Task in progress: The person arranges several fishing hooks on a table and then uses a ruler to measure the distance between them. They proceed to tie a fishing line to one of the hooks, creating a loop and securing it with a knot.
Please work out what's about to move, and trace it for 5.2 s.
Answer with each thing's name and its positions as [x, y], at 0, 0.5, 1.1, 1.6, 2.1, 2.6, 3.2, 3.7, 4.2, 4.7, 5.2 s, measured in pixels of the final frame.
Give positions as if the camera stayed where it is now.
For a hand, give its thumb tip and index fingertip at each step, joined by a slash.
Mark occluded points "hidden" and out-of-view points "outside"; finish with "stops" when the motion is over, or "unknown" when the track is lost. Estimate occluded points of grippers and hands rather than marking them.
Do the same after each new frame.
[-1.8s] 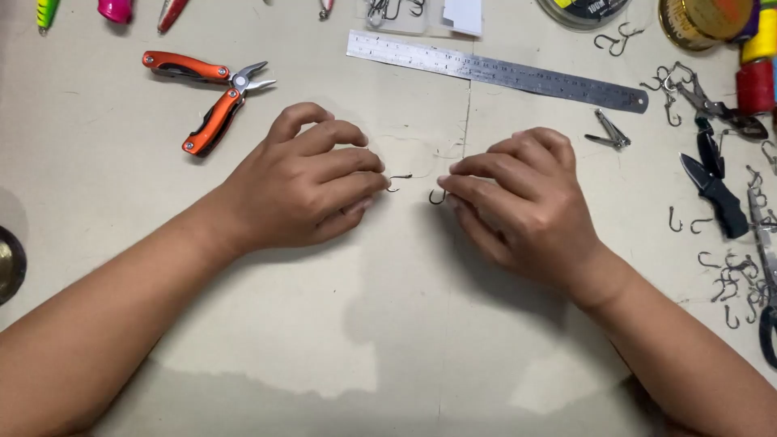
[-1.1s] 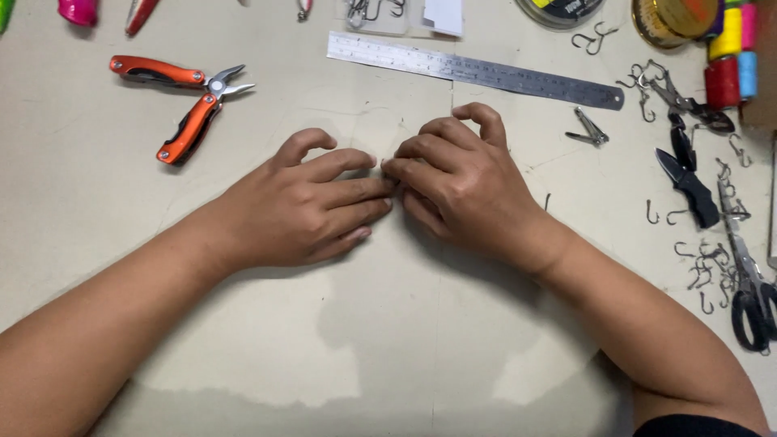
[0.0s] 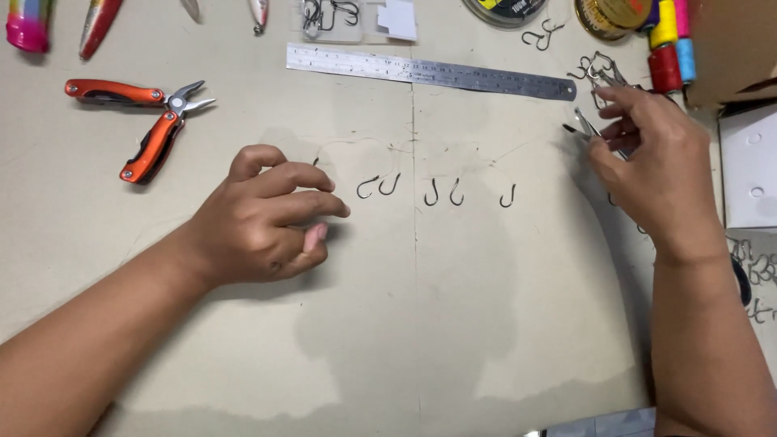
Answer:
orange folding pliers: [152, 115] [152, 115] [152, 115] [152, 115] [152, 115] [152, 115] [158, 119] [143, 118] [151, 103] [157, 103] [116, 108]
metal nail clipper: [584, 127] [577, 168] [577, 168] [577, 168] [577, 168] [577, 168] [577, 168] [577, 158] [591, 160] hidden hidden
long red and white lure: [259, 11] [259, 11] [259, 11] [259, 11] outside [228, 6] stops
left hand: [325, 218]/[282, 247] [331, 225]/[274, 252] [325, 229]/[289, 243] [325, 232]/[282, 246] [327, 233]/[282, 244] [312, 220]/[267, 227] [173, 158]/[154, 92] [159, 147]/[144, 95] [156, 127]/[149, 83] [168, 131]/[150, 69] [307, 189]/[303, 161]
right hand: [600, 140]/[598, 94] [607, 104]/[602, 73] [334, 40]/outside outside outside unknown

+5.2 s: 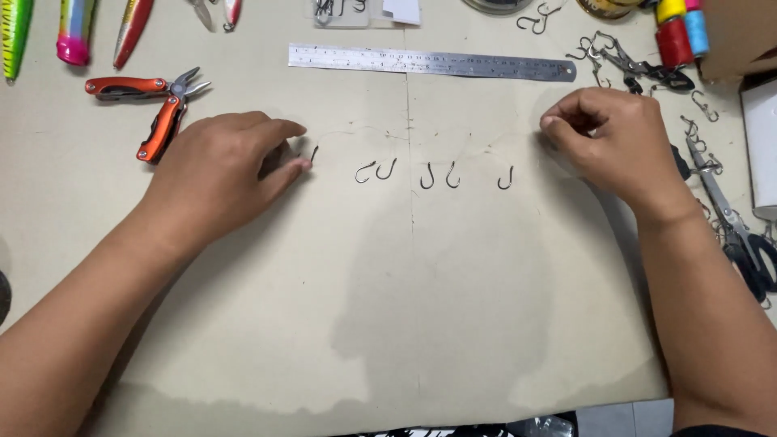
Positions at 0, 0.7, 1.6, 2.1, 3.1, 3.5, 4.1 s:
fishing line rig with six hooks: [419, 171] [407, 161] [407, 138] [411, 142] stops
left hand: [298, 165]/[293, 139] [244, 89]/[245, 113] [200, 59]/[213, 77] [203, 58]/[210, 83] [196, 54]/[205, 76] [198, 51]/[206, 76] [234, 81]/[252, 90]
right hand: [551, 119]/[547, 126] [580, 94]/[586, 102] [565, 78]/[571, 81] [564, 81]/[571, 82] [569, 79]/[576, 83] [567, 81]/[574, 83] [636, 53]/[642, 20]

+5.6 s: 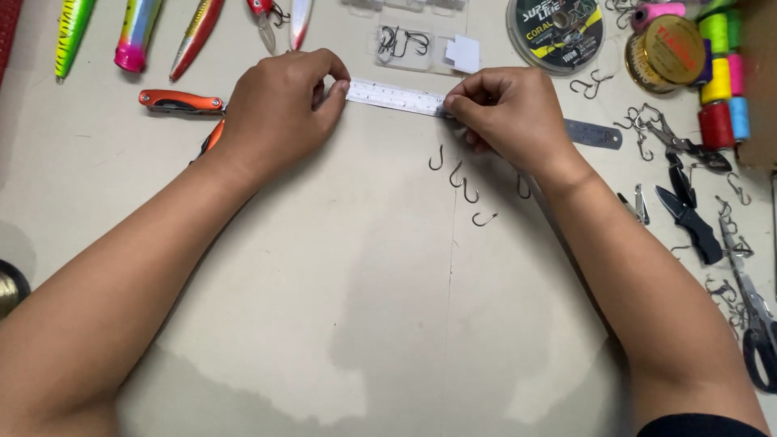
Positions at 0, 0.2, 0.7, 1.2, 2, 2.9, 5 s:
fishing line rig with six hooks: [464, 180] [461, 173] [474, 165] [477, 165] [478, 169] [489, 164] [497, 218]
left hand: [338, 90]/[342, 88] [334, 85]/[337, 86] [336, 86]/[342, 84] [330, 81]/[335, 84] [335, 83]/[337, 84] [364, 110]/[363, 115] unknown
right hand: [448, 97]/[448, 110] [449, 91]/[446, 102] [467, 98]/[465, 106] [472, 101]/[470, 108] [474, 100]/[471, 110] [468, 89]/[447, 65] [336, 222]/[317, 218]

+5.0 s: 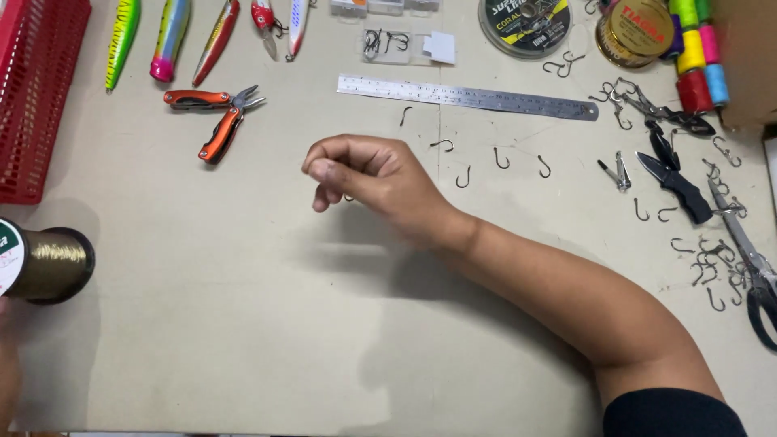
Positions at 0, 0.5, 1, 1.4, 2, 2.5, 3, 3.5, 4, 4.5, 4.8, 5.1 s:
fishing line rig with six hooks: [452, 155] [406, 175] [428, 165] [442, 163] [483, 149] [479, 154] [450, 157] [443, 159] [448, 161] [462, 169] [470, 165] [471, 159]
right hand: [317, 165]/[302, 163] [366, 107]/[362, 111] [447, 105]/[441, 112] [435, 154]/[427, 159] [430, 162]/[420, 172] [439, 152]/[428, 161] [445, 149]/[431, 151] [444, 148]/[432, 154] [444, 153]/[437, 161] [464, 139]/[458, 131] [491, 113]/[488, 106] [509, 102]/[503, 98]

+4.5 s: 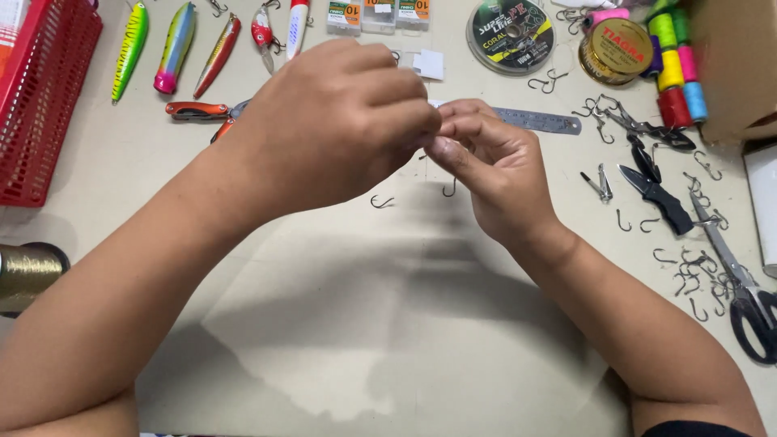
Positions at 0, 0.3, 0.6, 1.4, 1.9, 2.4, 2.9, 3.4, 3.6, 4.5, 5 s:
fishing line rig with six hooks: [432, 172] [441, 169] [444, 164] [400, 174] [402, 178] [400, 177] [404, 175] [395, 177] stops
left hand: [430, 115]/[407, 128] [455, 133]/[480, 104] [449, 126]/[456, 145] [372, 150]/[374, 162] [387, 162]/[389, 159] [393, 163]/[407, 153] [397, 146]/[404, 141] [392, 122]/[399, 135] [392, 119]/[397, 137] [405, 144]/[403, 159] [401, 144]/[400, 161]
right hand: [435, 145]/[430, 137] [461, 121]/[457, 114] [478, 110]/[471, 107] [410, 155]/[411, 149] [405, 162]/[398, 158] [408, 160]/[403, 158] [425, 146]/[422, 122] [422, 173]/[453, 101] [432, 149]/[448, 96] [419, 143]/[418, 138] [429, 135]/[424, 135]

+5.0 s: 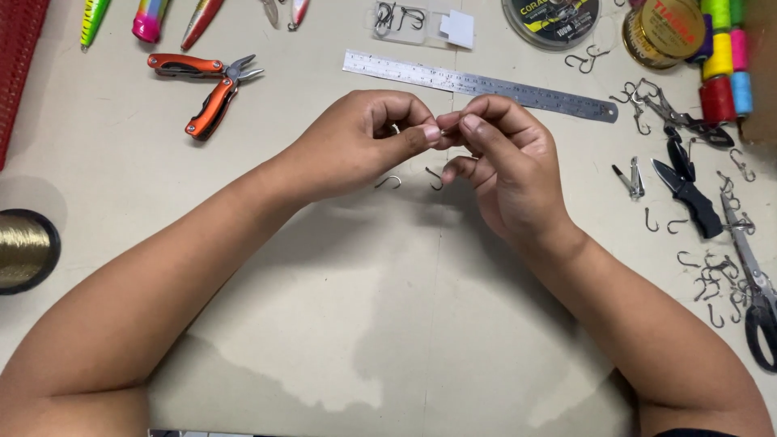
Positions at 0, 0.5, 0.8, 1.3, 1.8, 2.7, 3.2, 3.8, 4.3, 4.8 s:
fishing line rig with six hooks: [425, 170] [425, 170] [426, 171] [439, 171] [441, 174] [435, 172] [427, 166] [408, 166] [408, 169] [425, 166]
left hand: [438, 129]/[432, 149] [436, 131]/[424, 148] [444, 132]/[448, 156] [444, 153]/[442, 164] [439, 141]/[428, 139] [436, 123]/[436, 125] [445, 133]/[445, 150] [444, 118]/[456, 131] [445, 122]/[455, 132] [441, 121]/[437, 123]
right hand: [470, 121]/[463, 120] [462, 121]/[464, 119] [463, 120]/[462, 121] [468, 124]/[469, 125] [478, 122]/[480, 122] [480, 114]/[491, 93] [472, 125]/[488, 99] [443, 149]/[460, 121] [464, 107]/[464, 109] [465, 102]/[463, 106]

